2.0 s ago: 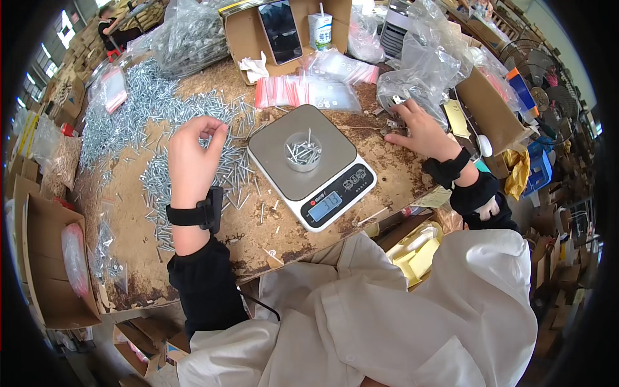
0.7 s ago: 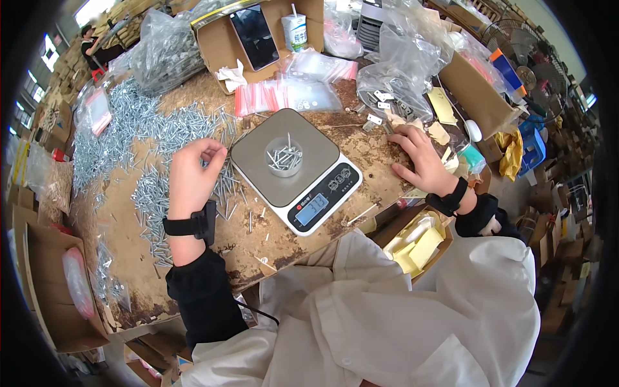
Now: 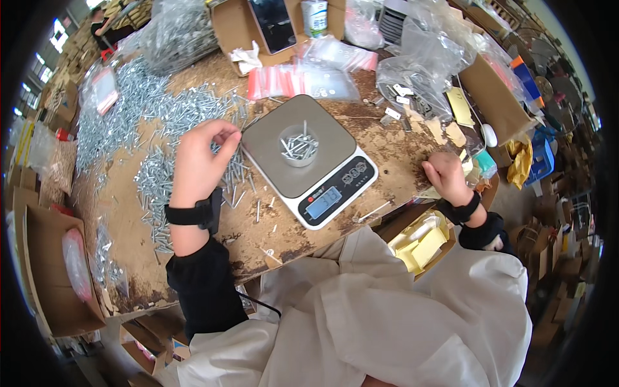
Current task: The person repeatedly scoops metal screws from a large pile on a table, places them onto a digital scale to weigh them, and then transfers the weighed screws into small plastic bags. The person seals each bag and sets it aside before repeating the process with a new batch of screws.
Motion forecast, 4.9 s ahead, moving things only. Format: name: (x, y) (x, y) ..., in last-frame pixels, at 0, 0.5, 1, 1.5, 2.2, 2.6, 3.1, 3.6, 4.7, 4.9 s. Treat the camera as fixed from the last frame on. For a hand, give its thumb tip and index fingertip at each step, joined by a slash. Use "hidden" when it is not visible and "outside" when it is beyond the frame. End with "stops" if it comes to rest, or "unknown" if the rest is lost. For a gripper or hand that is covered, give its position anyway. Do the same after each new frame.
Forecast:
small clear zip bag: hidden hidden hidden hidden (342, 84) (307, 106) (308, 148) (313, 196) (261, 150) (263, 144)
left hand: (235, 136)/(232, 132) (232, 131)/(228, 128) (231, 132)/(229, 131) (232, 140)/(228, 136) (235, 138)/(233, 135) (271, 140)/(229, 82) (296, 166)/(289, 159) (321, 196)/(297, 194) (263, 151)/(258, 123) (260, 150)/(253, 125)
right hand: (422, 163)/(434, 170) (281, 138)/(307, 132) (264, 136)/(301, 127) (286, 127)/(288, 116) (335, 77)/(347, 78) (334, 123)/(354, 115) (323, 122)/(357, 120) (315, 195)/(317, 177) (328, 166)/(288, 100) (326, 169)/(280, 110)

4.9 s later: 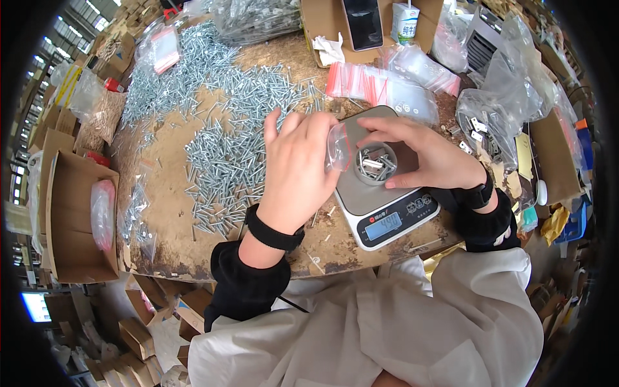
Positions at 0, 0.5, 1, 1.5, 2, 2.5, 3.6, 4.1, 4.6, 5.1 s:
small translucent plastic cup: (375, 164) (425, 180) (411, 170) (417, 157) (419, 138) (403, 129) (399, 157) (399, 157) (405, 133) (412, 98)
small clear zip bag: (338, 150) (377, 182) (376, 186) (374, 179) (370, 178) (370, 187) (364, 186) (365, 182) (365, 168) (343, 161)
batch of silver screws: (375, 165) (410, 172) (392, 176) (379, 179) (372, 179) (371, 187) (361, 188) (361, 182) (369, 180) (350, 171)
small flat metal bracket: (372, 164) (412, 167) hidden hidden hidden hidden hidden hidden hidden hidden
left hand: (332, 154)/(333, 128) (392, 205)/(395, 158) (407, 209)/(406, 158) (408, 200)/(403, 160) (399, 202)/(394, 168) (395, 208)/(389, 188) (389, 206)/(380, 103) (383, 196)/(371, 99) (381, 155)/(366, 71) (209, 112)/(209, 84)
right hand: (393, 190)/(363, 119) (414, 202)/(389, 128) (395, 193)/(385, 121) (420, 142)/(383, 123) (429, 131)/(393, 111) (415, 158)/(390, 109) (397, 126)/(379, 106) (408, 146)/(395, 130) (409, 151)/(406, 129) (416, 114)/(418, 94)

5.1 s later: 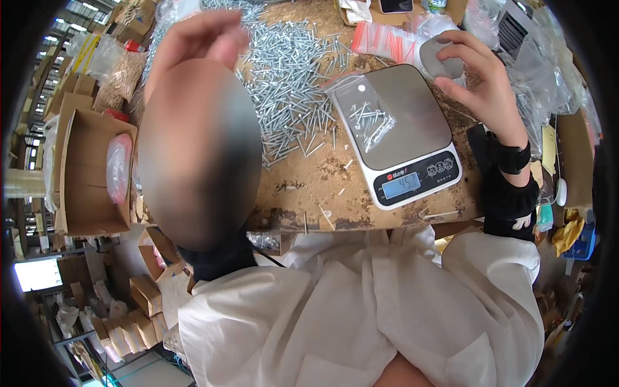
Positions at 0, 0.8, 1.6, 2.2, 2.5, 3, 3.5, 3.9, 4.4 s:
small translucent plastic cup: (440, 59) (421, 79) (410, 110) stops
small clear zip bag: (365, 113) (365, 113) (361, 109) (389, 91) (396, 147) (394, 181) (370, 204) (195, 127) (164, 162)
batch of silver screws: (371, 124) (371, 124) (368, 122) (388, 95) (385, 117) (377, 161) (365, 211) (190, 136) hidden
left hand: (227, 44)/(229, 20) (282, 180)/(275, 173) (326, 91)/(316, 100) (362, 100)/(356, 94) (387, 140)/(376, 124) (388, 196)/(380, 189) (342, 190)/(332, 189) (185, 154)/(194, 155) (163, 163)/(148, 154)
right hand: (444, 77)/(447, 56) (425, 100)/(427, 77) (412, 138)/(402, 66) (424, 113)/(415, 69) (399, 144)/(407, 133) (395, 199)/(404, 187) (403, 199)/(407, 200) (420, 185)/(418, 178) unknown

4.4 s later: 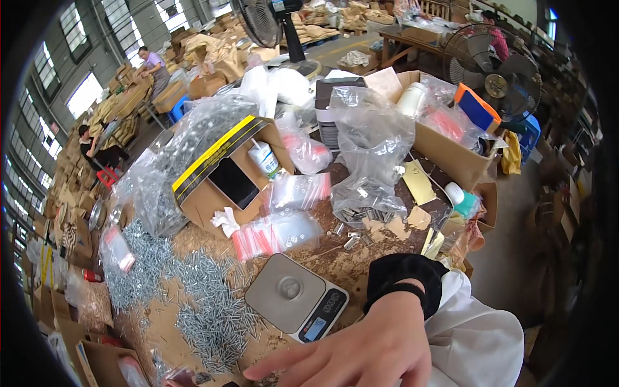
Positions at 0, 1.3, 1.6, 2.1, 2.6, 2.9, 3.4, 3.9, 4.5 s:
small clear zip bag: (180, 375) (195, 360) (234, 359) (270, 363) (257, 356) (153, 366) hidden hidden hidden
left hand: (177, 375)/(163, 372) (184, 369)/(186, 364) (213, 366)/(215, 360) (260, 358)/(262, 352) (261, 353)/(274, 334) (168, 367)/(163, 365) (213, 332)/(193, 311) (221, 335)/(209, 321) (209, 328)/(200, 322)
right hand: outside outside (291, 380)/(262, 373) (289, 359)/(300, 343) (282, 334)/(279, 324) (302, 284)/(298, 275) (309, 295)/(276, 269) (311, 295)/(280, 275) (309, 299)/(280, 278)

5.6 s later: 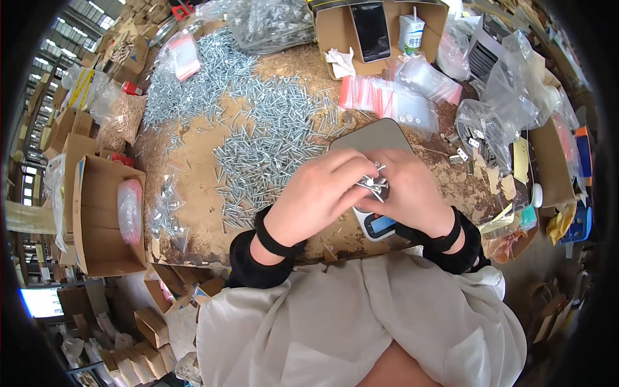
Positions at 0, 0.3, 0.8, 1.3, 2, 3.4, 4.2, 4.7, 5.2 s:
small translucent plastic cup: (375, 189) (378, 181) (378, 175) stops
small flat metal bracket: hidden hidden hidden (462, 154) (462, 154) (462, 154) (451, 181) hidden hidden
left hand: (359, 190)/(361, 172) (364, 183)/(362, 171) (269, 150)/(263, 143) (272, 170)/(264, 153) (273, 166)/(272, 157) (336, 167)/(331, 152) (306, 162)/(303, 156) (299, 157)/(296, 153) (333, 171)/(333, 161)
right hand: (366, 202)/(364, 160) (371, 194)/(376, 158) (427, 183)/(427, 162) (410, 214)/(412, 209) (433, 175)/(434, 164) (473, 168)/(475, 155) (455, 190)/(457, 179) (451, 208)/(453, 185) (458, 224)/(465, 217)

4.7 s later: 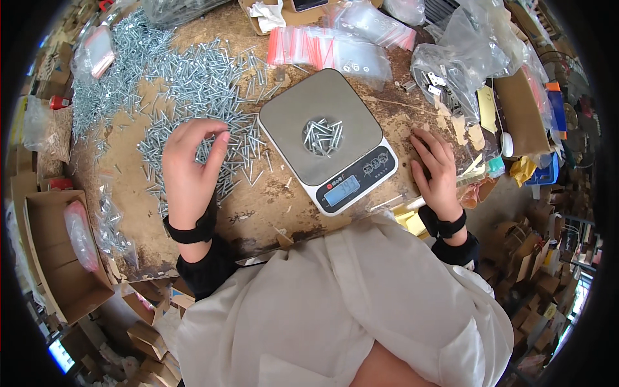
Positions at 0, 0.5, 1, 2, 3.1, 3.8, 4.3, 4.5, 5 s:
small clear zip bag: hidden hidden hidden hidden (338, 192) (323, 225) (328, 224) (323, 220) (326, 234)
left hand: (225, 134)/(221, 130) (268, 143)/(266, 131) (322, 167)/(325, 158) (193, 132)/(181, 122) (325, 204)/(320, 193) (337, 222)/(321, 210) (326, 205)/(320, 209) (324, 205)/(320, 207) (326, 214)/(334, 189)
right hand: (415, 163)/(415, 138) (424, 179)/(431, 171) (421, 171)/(435, 186) (385, 74)/(371, 50) (362, 178)/(327, 160) (326, 216)/(301, 196) (337, 213)/(314, 214) (332, 212)/(328, 204) (337, 248)/(350, 239)

